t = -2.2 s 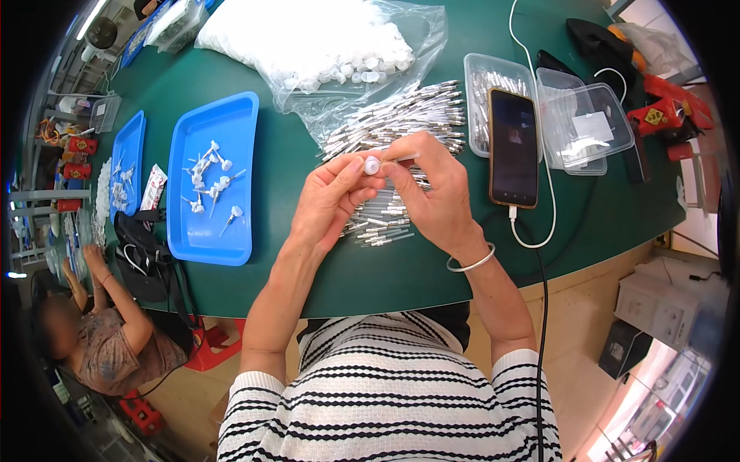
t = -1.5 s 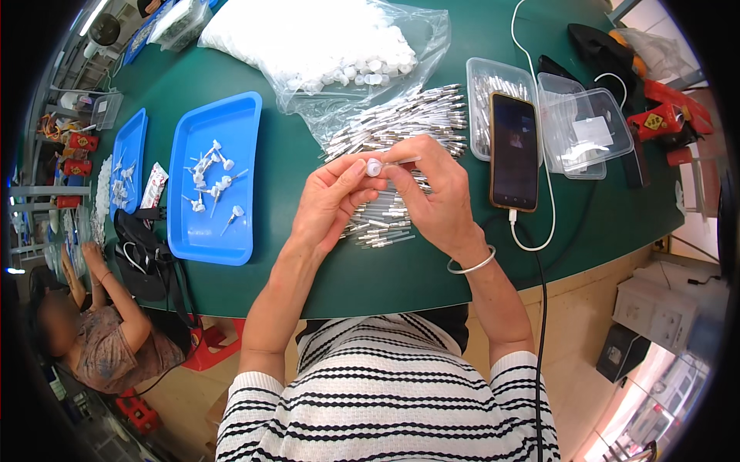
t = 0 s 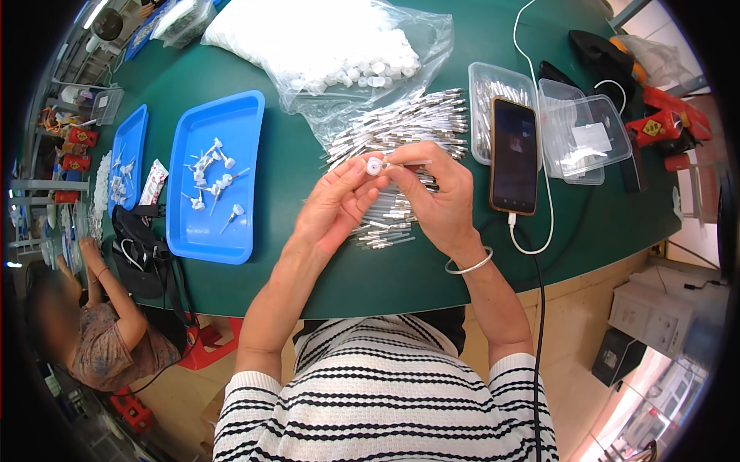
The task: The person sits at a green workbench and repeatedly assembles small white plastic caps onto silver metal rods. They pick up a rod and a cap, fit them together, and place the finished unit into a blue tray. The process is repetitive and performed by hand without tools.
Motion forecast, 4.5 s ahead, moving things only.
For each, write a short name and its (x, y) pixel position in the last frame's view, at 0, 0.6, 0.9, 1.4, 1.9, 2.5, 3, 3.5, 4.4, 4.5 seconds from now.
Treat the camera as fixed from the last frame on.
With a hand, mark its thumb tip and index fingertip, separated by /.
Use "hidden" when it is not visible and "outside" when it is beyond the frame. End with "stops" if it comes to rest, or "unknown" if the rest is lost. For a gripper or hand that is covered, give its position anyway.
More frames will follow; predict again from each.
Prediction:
silver metal rod: (405, 164) (405, 164) (405, 162) (405, 161) (401, 164) (401, 164) (403, 163) (409, 158) (379, 177) (380, 179)
left hand: (359, 163)/(377, 157) (359, 164)/(378, 157) (360, 163)/(377, 156) (362, 163)/(379, 158) (361, 163)/(376, 156) (361, 163)/(376, 156) (360, 163)/(375, 155) (373, 173)/(378, 162) (357, 167)/(361, 165) (357, 167)/(361, 166)
right hand: (393, 169)/(394, 159) (392, 170)/(395, 158) (392, 169)/(397, 160) (392, 169)/(399, 161) (393, 168)/(401, 161) (391, 169)/(400, 163) (394, 167)/(399, 161) (398, 165)/(397, 152) (384, 181)/(388, 178) (383, 182)/(387, 179)

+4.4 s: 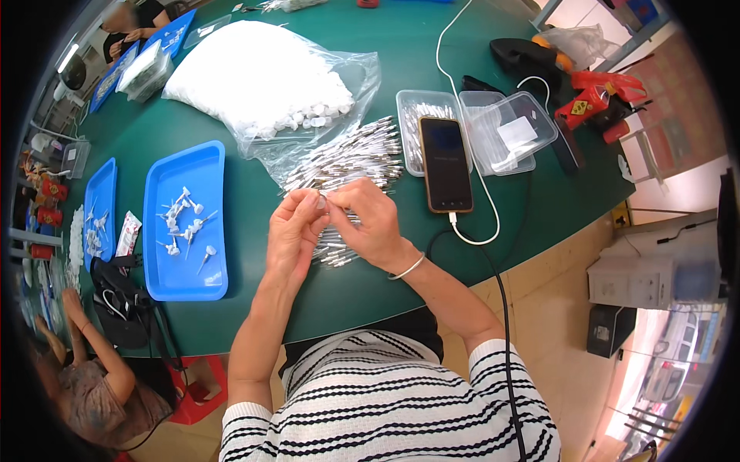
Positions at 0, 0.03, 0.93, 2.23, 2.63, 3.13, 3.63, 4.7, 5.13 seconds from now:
white plastic cap: (320, 202) (322, 203) (326, 199) (292, 193) (314, 203) (313, 202) (332, 196) (339, 200) (333, 200)
silver metal rod: (330, 201) (331, 202) (336, 200) (320, 205) (326, 200) (324, 201) (354, 212) (358, 212) (351, 214)
left hand: (311, 196)/(314, 195) (311, 196)/(314, 195) (313, 195)/(319, 192) (283, 186)/(289, 191) (308, 197)/(316, 198) (306, 197)/(310, 199) (321, 193)/(330, 193) (328, 196)/(338, 194) (322, 196)/(333, 197)

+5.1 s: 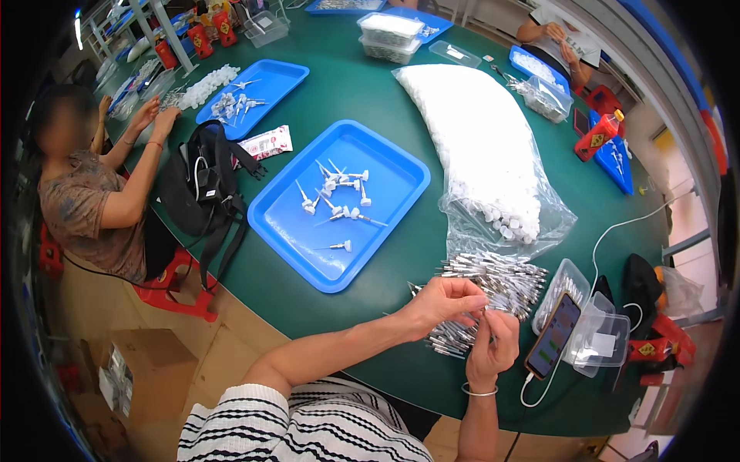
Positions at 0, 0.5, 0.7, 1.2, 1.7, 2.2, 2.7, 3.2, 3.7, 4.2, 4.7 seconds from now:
white plastic cap: (484, 306) (485, 307) (485, 308) (474, 284) (476, 295) (476, 298) stops
silver metal rod: (490, 328) (491, 333) (490, 334) (498, 335) (509, 318) (505, 316) (504, 317) (500, 315) stops
left hand: (482, 298)/(483, 302) (482, 301)/(485, 304) (482, 302)/(483, 305) (470, 278)/(477, 282) (472, 287)/(482, 283) (473, 289)/(480, 286) stops
right hand: (482, 317)/(490, 313) (481, 320)/(490, 315) (480, 322)/(489, 317) (489, 323)/(499, 321) (498, 313)/(504, 309) (494, 311)/(499, 306) (492, 311)/(499, 307) (490, 311)/(497, 309) (487, 313)/(494, 311) (487, 311)/(493, 309) (484, 310)/(491, 305)

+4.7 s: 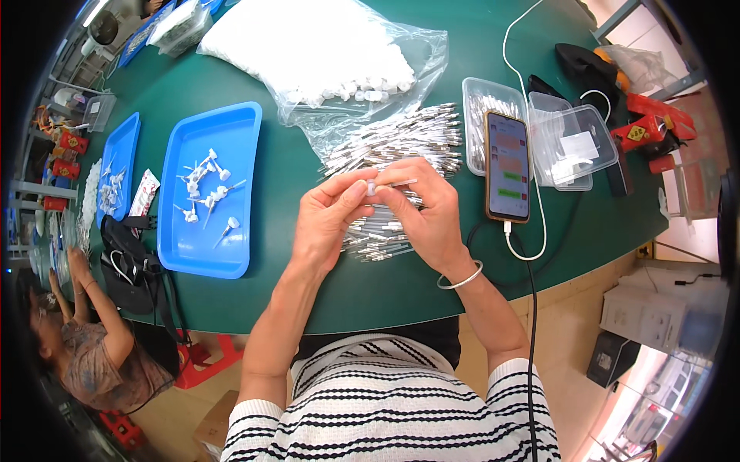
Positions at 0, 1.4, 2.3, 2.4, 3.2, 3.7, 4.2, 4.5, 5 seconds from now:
white plastic cap: (370, 188) (377, 193) (377, 184) (380, 177) (373, 186) (371, 187) (363, 201) (366, 201) (372, 193)
silver metal rod: (395, 185) (388, 193) hidden hidden (387, 192) (386, 190) (379, 203) (379, 203) (385, 197)
left hand: (361, 183)/(371, 173) (371, 206)/(372, 186) (376, 200)/(374, 163) (363, 192)/(355, 164) (360, 188)/(357, 185) (357, 188)/(351, 181) (353, 191)/(357, 196) (351, 190)/(360, 198) (342, 178)/(347, 182)
right hand: (381, 192)/(384, 182) (387, 199)/(390, 199) (389, 190)/(387, 185) (391, 187)/(390, 181) (384, 195)/(387, 185) (385, 194)/(386, 183) (377, 204)/(380, 192) (380, 204)/(382, 192) (383, 199)/(388, 187)

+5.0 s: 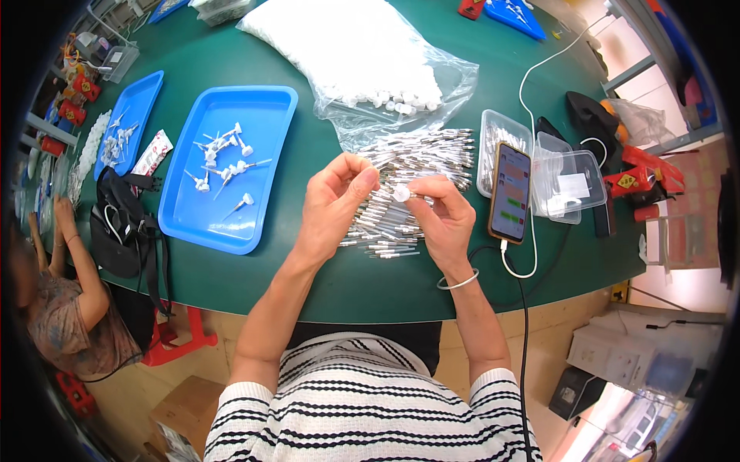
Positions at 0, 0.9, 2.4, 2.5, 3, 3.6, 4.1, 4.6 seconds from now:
white plastic cap: (401, 193) (402, 191) hidden (221, 181) (219, 186) (218, 193) stops
silver metal rod: (420, 196) (419, 195) hidden hidden hidden (208, 208) stops
silver metal rod: hidden hidden hidden hidden hidden hidden (402, 169) (438, 155)
left hand: (376, 175)/(377, 179) (386, 180)/(387, 191) (222, 169)/(215, 171) (234, 176)/(229, 172) (241, 162)/(242, 153) (312, 189)/(317, 180) (377, 110)/(372, 106) (385, 147)/(380, 144)
right hand: (405, 201)/(413, 191) (405, 202)/(412, 189) (439, 182)/(435, 173) (430, 195)/(426, 188) (360, 204)/(362, 199) (344, 198)/(342, 195) (408, 176)/(414, 170) (434, 158)/(427, 149)

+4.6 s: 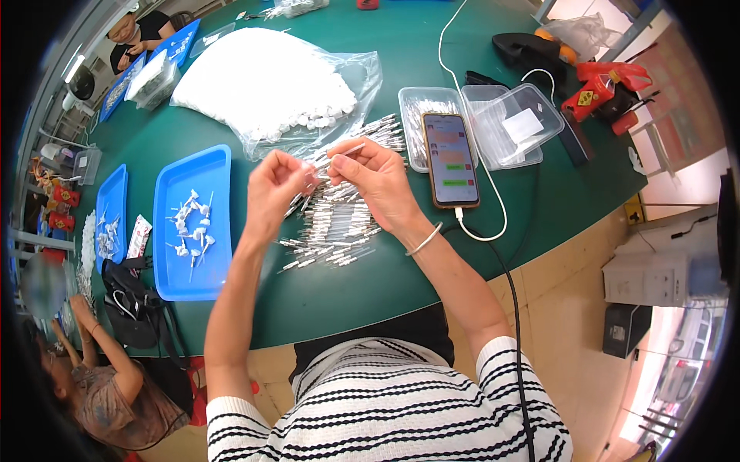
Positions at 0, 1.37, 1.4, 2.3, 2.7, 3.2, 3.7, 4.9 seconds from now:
white plastic cap: (310, 172) (308, 212) (309, 213) (309, 207) (305, 208) (304, 202) stops
silver metal rod: (342, 155) (325, 194) (325, 195) (333, 185) (326, 192) (332, 185) (326, 192) (337, 183)
left hand: (305, 166)/(302, 165) (302, 204)/(307, 209) (302, 204)/(307, 209) (305, 205)/(309, 202) (303, 205)/(304, 206) (293, 201)/(301, 194) (297, 202)/(305, 188) (300, 203)/(309, 192)
right hand: (338, 160)/(331, 154) (319, 204)/(313, 200) (319, 204)/(313, 200) (326, 195)/(320, 186) (319, 201)/(312, 192) (326, 193)/(320, 183) (321, 200)/(313, 192) (331, 189)/(325, 183)

